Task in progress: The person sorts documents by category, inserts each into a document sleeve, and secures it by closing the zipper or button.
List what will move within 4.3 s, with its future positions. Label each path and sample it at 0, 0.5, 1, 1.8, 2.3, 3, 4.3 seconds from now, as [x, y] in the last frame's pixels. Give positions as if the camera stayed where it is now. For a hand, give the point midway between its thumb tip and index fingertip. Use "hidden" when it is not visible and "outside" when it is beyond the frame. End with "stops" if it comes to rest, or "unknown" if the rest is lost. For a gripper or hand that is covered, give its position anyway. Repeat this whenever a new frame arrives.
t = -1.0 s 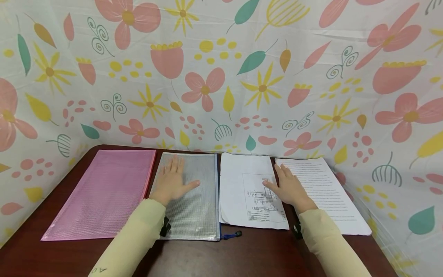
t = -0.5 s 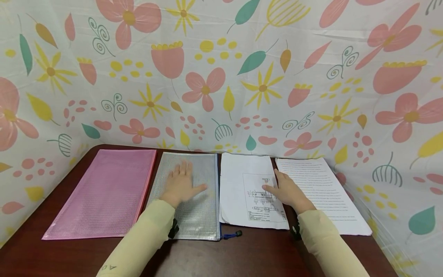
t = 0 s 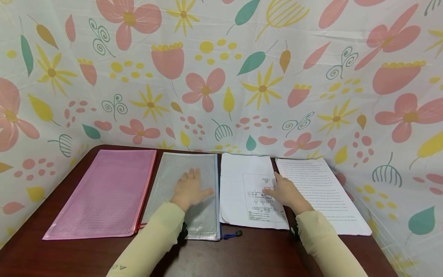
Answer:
white paper with printed diagram: [251, 190] [251, 190] [251, 189] [254, 188] [258, 187] [260, 191] [248, 182]
left hand: [213, 178] [221, 194] [221, 196] [221, 196] [221, 190] stops
right hand: [277, 181] [277, 185] [281, 185] [287, 188] [292, 187] [293, 184] [280, 174]

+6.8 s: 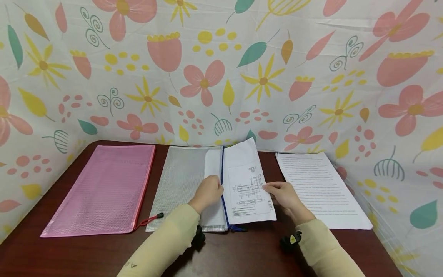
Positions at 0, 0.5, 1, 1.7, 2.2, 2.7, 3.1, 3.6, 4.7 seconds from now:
clear mesh sleeve with blue zipper: [189, 186] [191, 186] [193, 186] [197, 186] [199, 185] [200, 185] [202, 185] [202, 185] [207, 186]
white paper with printed diagram: [238, 182] [234, 182] [228, 181] [221, 179] [215, 179] [211, 181] [207, 181] [205, 183] [208, 185]
left hand: [227, 188] [229, 188] [232, 188] [233, 186] [235, 186] [235, 184] [236, 183] [238, 182] [247, 200]
right hand: [270, 186] [266, 185] [261, 185] [254, 186] [250, 187] [246, 187] [242, 186] [240, 186] [249, 217]

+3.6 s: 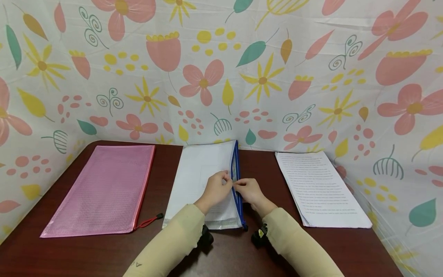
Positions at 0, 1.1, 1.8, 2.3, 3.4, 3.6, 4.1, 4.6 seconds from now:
left hand: [237, 182] [247, 199] [245, 203] stops
right hand: [240, 186] [249, 217] [256, 232] [257, 231] [255, 227] [255, 226] [254, 223] [253, 215]

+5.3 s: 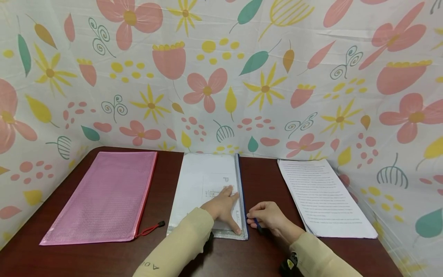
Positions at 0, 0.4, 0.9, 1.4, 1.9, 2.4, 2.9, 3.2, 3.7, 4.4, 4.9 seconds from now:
right hand: [255, 214] [255, 209] [254, 202] [253, 196] [252, 191] [252, 187] [254, 184] [258, 182] [258, 179] [256, 172] [256, 167]

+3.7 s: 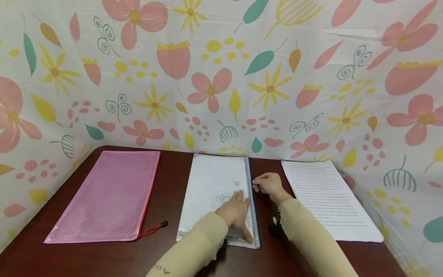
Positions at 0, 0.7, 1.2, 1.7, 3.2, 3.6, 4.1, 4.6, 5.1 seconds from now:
clear mesh sleeve with blue zipper: [219, 198] [219, 198] [220, 198] [220, 198] [219, 197] [219, 197] [226, 199] [238, 199] [250, 199]
white paper with printed diagram: [219, 195] [219, 195] [219, 195] [219, 195] [219, 195] [219, 195] [225, 197] [237, 197] [249, 197]
right hand: [262, 180] [260, 172] [259, 168] [259, 163] [258, 160] [260, 170] [278, 182] [304, 194] [322, 200]

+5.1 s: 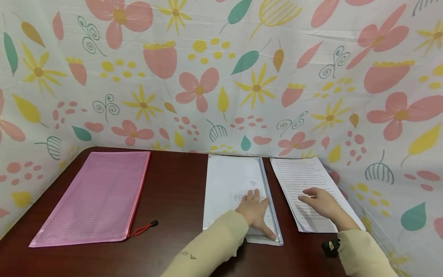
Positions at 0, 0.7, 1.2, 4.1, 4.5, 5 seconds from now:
pink mesh sleeve with red zipper: [99, 195] [99, 195] [99, 195] [138, 190] [149, 190] [165, 190]
left hand: [279, 218] [258, 204] [235, 197] [173, 188] [183, 189] [199, 190]
right hand: [308, 195] [318, 196] [330, 199] unknown

